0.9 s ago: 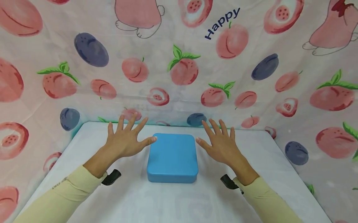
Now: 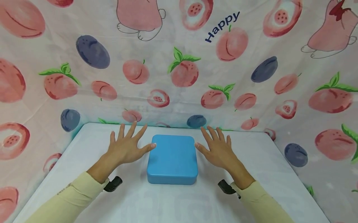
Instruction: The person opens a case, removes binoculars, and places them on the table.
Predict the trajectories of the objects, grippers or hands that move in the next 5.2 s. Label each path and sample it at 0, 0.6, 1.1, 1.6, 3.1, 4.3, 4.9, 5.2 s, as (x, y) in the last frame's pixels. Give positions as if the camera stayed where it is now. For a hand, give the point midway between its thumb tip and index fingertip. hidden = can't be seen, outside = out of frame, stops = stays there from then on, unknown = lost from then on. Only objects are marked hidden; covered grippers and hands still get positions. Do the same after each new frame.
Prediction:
left hand: (152, 135) (153, 137) (151, 134) (151, 142) (154, 151) (156, 151) (156, 148) (157, 144)
right hand: (200, 136) (199, 139) (198, 138) (196, 145) (193, 156) (192, 154) (190, 149) (190, 148)

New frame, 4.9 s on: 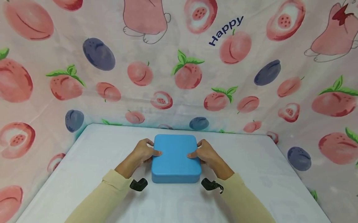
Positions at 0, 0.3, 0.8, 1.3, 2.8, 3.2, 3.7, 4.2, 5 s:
blue square case lid: (176, 154) (177, 152) (176, 152) (168, 151) (140, 148) (134, 148) (128, 149) (123, 151) (116, 154)
left hand: (159, 149) (160, 145) (159, 143) (150, 142) (122, 137) (117, 137) (110, 140) (103, 141) (96, 145)
right hand: (193, 151) (193, 150) (194, 145) (187, 146) (161, 141) (157, 142) (151, 142) (148, 143) (141, 147)

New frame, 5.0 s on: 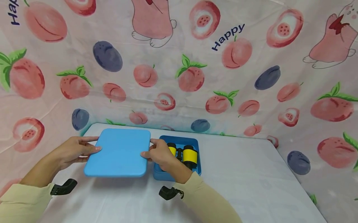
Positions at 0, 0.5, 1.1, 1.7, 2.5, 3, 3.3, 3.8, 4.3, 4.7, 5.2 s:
blue square case lid: (120, 152) (117, 156) (113, 159) (110, 162) (107, 164) (106, 165) stops
left hand: (101, 143) (98, 146) (95, 150) (92, 152) (91, 154) (91, 155) (91, 154) (90, 155) stops
right hand: (145, 146) (142, 150) (138, 153) (135, 156) (134, 158) (131, 161) (130, 161) (130, 162) (131, 163) (130, 167) (131, 166)

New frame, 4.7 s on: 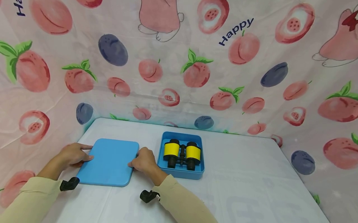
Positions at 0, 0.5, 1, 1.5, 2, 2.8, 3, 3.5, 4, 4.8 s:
left hand: (93, 151) (93, 152) (101, 144) (121, 141) (143, 139) (161, 144) (161, 147) (161, 149) stops
right hand: (133, 162) (135, 161) (133, 156) (143, 148) (160, 144) (181, 145) (180, 147) (179, 154) stops

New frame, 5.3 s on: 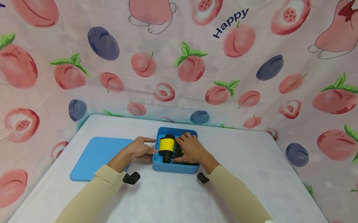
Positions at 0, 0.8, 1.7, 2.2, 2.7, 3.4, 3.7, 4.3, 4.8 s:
yellow and black binoculars: (177, 148) (178, 145) (181, 140) (185, 138) (189, 138) (194, 137) (197, 135) (201, 134) (205, 133)
right hand: (174, 150) (176, 146) (179, 141) (182, 140) (186, 139) (191, 137) (193, 136) (198, 135) (202, 133)

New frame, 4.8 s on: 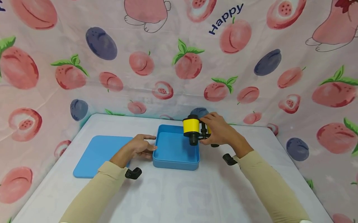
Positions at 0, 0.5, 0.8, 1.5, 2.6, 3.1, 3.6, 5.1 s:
yellow and black binoculars: (203, 129) (208, 129) (212, 129) (220, 128) (233, 129) (233, 131) (234, 134) (233, 141)
right hand: (201, 130) (205, 129) (209, 129) (218, 128) (230, 130) (231, 132) (230, 134) (231, 141)

